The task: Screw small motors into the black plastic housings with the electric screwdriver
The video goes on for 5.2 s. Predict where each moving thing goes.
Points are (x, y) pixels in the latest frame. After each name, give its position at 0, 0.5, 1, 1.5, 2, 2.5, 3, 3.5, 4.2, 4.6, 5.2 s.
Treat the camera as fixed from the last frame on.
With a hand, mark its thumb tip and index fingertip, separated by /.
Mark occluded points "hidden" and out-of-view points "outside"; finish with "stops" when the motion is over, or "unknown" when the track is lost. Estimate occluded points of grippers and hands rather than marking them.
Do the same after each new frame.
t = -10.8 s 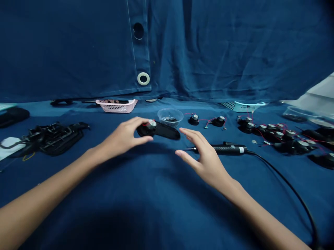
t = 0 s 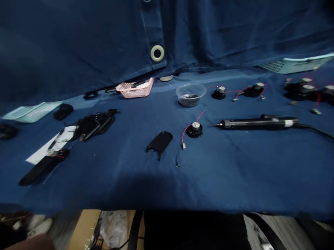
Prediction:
small motor with black base and wires: (195, 129) (195, 129) (195, 129) (194, 130) (195, 131) (191, 134) stops
black plastic housing with forked end: (160, 143) (160, 143) (160, 143) (160, 152) (165, 163) (177, 135) (171, 140) (174, 138) stops

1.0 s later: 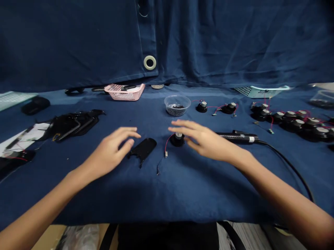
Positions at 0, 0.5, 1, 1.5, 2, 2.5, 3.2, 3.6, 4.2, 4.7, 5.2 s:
black plastic housing with forked end: (144, 149) (145, 158) (149, 170) (163, 142) (157, 147) (160, 145) stops
left hand: (136, 144)/(139, 136) (136, 163)/(144, 159) (146, 176)/(159, 159) (171, 147)/(165, 128) (162, 148)/(165, 133) (166, 149)/(168, 141) stops
right hand: (184, 142)/(171, 133) (178, 136)/(181, 134) (178, 142)/(174, 131) (178, 142)/(172, 135) (177, 142)/(173, 136) (177, 143)/(172, 136) (176, 143)/(172, 136) (177, 143)/(171, 133) (177, 143)/(171, 136) stops

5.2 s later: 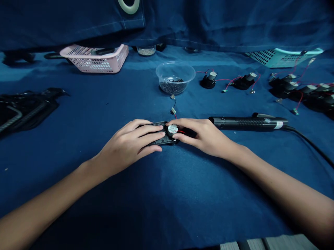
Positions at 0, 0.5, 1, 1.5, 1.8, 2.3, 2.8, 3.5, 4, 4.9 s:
left hand: (160, 149)/(165, 135) (159, 150)/(165, 135) (158, 149)/(166, 135) (157, 152)/(163, 139) (157, 153)/(162, 141) (157, 152)/(164, 141) (158, 153)/(165, 142) stops
right hand: (175, 137)/(167, 126) (175, 137)/(165, 117) (169, 133)/(162, 121) (175, 140)/(165, 124) (174, 141)/(166, 127) (174, 141)/(166, 128) (171, 152)/(164, 120) (171, 153)/(162, 122) (174, 142)/(163, 122) (173, 140)/(165, 126)

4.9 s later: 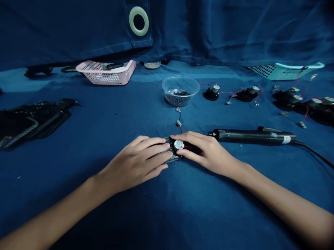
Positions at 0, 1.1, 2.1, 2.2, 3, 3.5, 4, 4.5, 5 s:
left hand: (164, 164)/(173, 156) (164, 165)/(173, 154) (164, 165)/(172, 155) (164, 165)/(172, 155) (161, 165)/(170, 154) (162, 164)/(172, 153) (162, 165)/(171, 154) (161, 163)/(165, 155) (160, 164)/(165, 156)

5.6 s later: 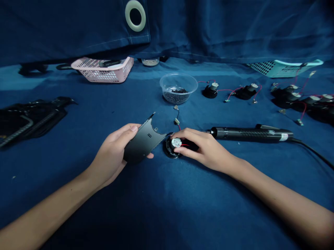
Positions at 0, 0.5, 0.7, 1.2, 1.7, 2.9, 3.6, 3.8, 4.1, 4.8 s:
black plastic housing with forked end: (143, 142) (146, 143) (146, 143) (157, 147) stops
left hand: (140, 126)/(148, 129) (143, 129)/(152, 132) (140, 130)/(149, 134) (156, 163)/(165, 155) (158, 164)/(165, 157) (158, 165)/(169, 156) (158, 162)/(168, 155) (158, 162)/(168, 154) (158, 162)/(169, 155) (159, 163)/(171, 156)

